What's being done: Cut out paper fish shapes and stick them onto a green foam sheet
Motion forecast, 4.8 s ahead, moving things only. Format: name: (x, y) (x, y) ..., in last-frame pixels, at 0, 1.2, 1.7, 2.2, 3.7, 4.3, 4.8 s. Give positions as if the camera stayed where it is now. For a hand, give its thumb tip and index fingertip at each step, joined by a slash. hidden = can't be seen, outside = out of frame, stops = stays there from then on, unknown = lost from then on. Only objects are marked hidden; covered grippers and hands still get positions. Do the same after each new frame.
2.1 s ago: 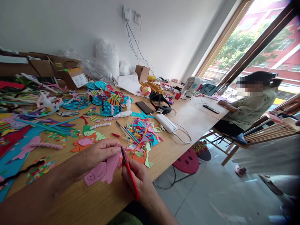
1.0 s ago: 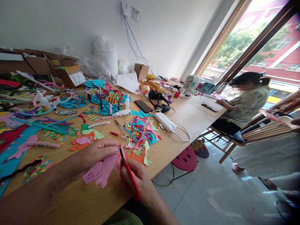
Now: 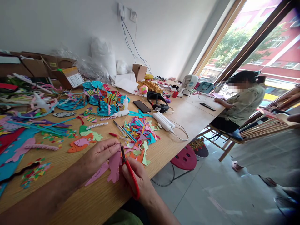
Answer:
pink paper fish cutout: (114, 165) (113, 169) (105, 172) (103, 169) (112, 169) (109, 170) (75, 144)
left hand: (125, 145)/(116, 155) (126, 148)/(116, 159) (121, 153)/(116, 159) (120, 151)/(114, 157) (124, 151)/(118, 159) (124, 152)/(115, 161) (84, 133)/(81, 132)
right hand: (120, 162)/(123, 176) (118, 165)/(125, 177) (119, 169)/(127, 180) (117, 169)/(125, 181) (117, 166)/(125, 179) (117, 165)/(125, 179) (127, 163)/(129, 177)

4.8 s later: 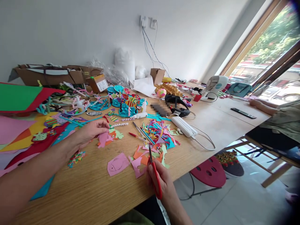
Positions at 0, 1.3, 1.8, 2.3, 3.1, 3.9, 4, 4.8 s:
red-handled scissors: (155, 174) (145, 174) hidden hidden (141, 143) (123, 155) (121, 155) (136, 138)
pink paper fish cutout: (103, 139) (109, 138) stops
pink paper piece with fish outline: (118, 164) (118, 164) (118, 164) (118, 164) (118, 164) (118, 164) (118, 164) (122, 144)
pink, orange and green paper scraps: (146, 157) (146, 157) (146, 157) (147, 154) (149, 148) (156, 135) stops
left hand: (111, 130)/(109, 129) (117, 155)/(124, 158) (124, 157)/(126, 161) (131, 163)/(131, 157) (122, 152)/(127, 154) (111, 140)/(113, 143) (110, 140)/(112, 142) (115, 138)/(122, 140)
right hand: (148, 162)/(149, 177) (139, 174)/(147, 181) unknown

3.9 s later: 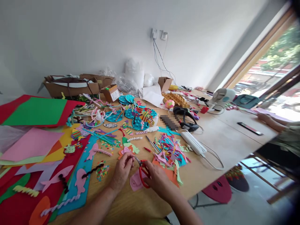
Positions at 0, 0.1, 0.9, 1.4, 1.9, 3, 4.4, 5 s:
red-handled scissors: (142, 171) (140, 171) (155, 157) (154, 155) (161, 159) (151, 143) (154, 138) (151, 151)
pink paper piece with fish outline: (136, 181) (136, 181) (143, 162) (143, 164) (141, 165) (132, 145) (131, 119) (131, 121)
left hand: (134, 158)/(135, 160) (133, 158)/(134, 160) (141, 160)/(143, 158) (140, 166)/(143, 165) (138, 167)/(140, 168) (135, 141)/(133, 142) (139, 126)/(138, 130) (140, 128)/(139, 132)
right hand: (148, 178)/(143, 169) (146, 178)/(140, 171) (146, 161)/(148, 160) (146, 161)/(148, 157) (151, 163)/(153, 161) (141, 146)/(144, 144) (147, 135)/(149, 138) (144, 147)/(150, 154)

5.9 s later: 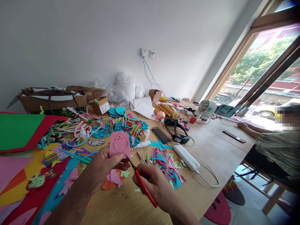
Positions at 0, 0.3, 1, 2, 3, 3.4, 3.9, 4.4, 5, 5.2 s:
pink paper piece with fish outline: (120, 145) (120, 145) (120, 145) (123, 148) (123, 150) (125, 152) stops
left hand: (128, 155)/(129, 158) (128, 156)/(129, 160) (126, 154)/(126, 160) (128, 155)/(126, 159) (129, 151)/(127, 151) (131, 152)/(126, 156) (134, 154)/(128, 158) stops
right hand: (131, 176)/(139, 185) (131, 176)/(139, 185) (132, 177)/(140, 186) (133, 179)/(142, 186) (131, 174)/(136, 185) (133, 170)/(132, 185) (135, 170)/(129, 184) (133, 168)/(130, 184) stops

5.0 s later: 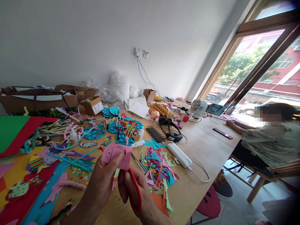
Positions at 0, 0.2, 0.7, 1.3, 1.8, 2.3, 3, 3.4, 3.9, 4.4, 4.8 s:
red-handled scissors: (134, 183) (133, 183) (132, 184) (132, 185) (132, 188) (132, 188) (136, 189) (136, 189) (137, 189) (137, 190) (138, 192)
pink paper piece with fish outline: (117, 155) (117, 155) (115, 156) (115, 156) (112, 159) (112, 159) (122, 162) (124, 162) (125, 163) (125, 164) (123, 167)
left hand: (125, 154)/(120, 157) (125, 153)/(119, 158) (123, 153)/(117, 160) (122, 153)/(117, 158) (120, 157)/(120, 158) (118, 151)/(119, 155) (123, 155)/(119, 159) (125, 156)/(122, 162) stops
right hand: (124, 171)/(122, 187) (124, 171)/(121, 187) (124, 174)/(122, 188) (124, 174)/(124, 189) (120, 177)/(125, 193) (118, 179)/(126, 192) (126, 174)/(123, 189) (126, 172)/(124, 190) (127, 173)/(124, 191) (129, 175)/(125, 192) (128, 177)/(127, 191)

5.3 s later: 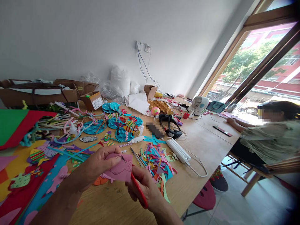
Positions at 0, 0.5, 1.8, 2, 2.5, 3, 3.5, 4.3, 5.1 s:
red-handled scissors: (137, 187) (139, 188) (134, 176) (134, 176) (134, 177) (134, 178) (135, 181) (139, 186) (138, 187)
pink paper piece with fish outline: (120, 167) (118, 172) (118, 157) (118, 157) (116, 159) (115, 161) (115, 163) (115, 168) (114, 168)
left hand: (123, 157)/(120, 162) (123, 163)/(119, 166) (127, 150)/(126, 156) (127, 151)/(126, 156) (126, 153)/(123, 158) (126, 154)/(123, 159) (126, 157)/(124, 159) (125, 165)/(126, 167) (125, 165)/(122, 169)
right hand: (124, 176)/(128, 187) (125, 181)/(136, 192) (124, 166)/(127, 181) (122, 168)/(128, 181) (123, 171)/(128, 183) (122, 173)/(130, 186) (125, 174)/(131, 187) (129, 182)/(140, 192) (129, 182)/(140, 193)

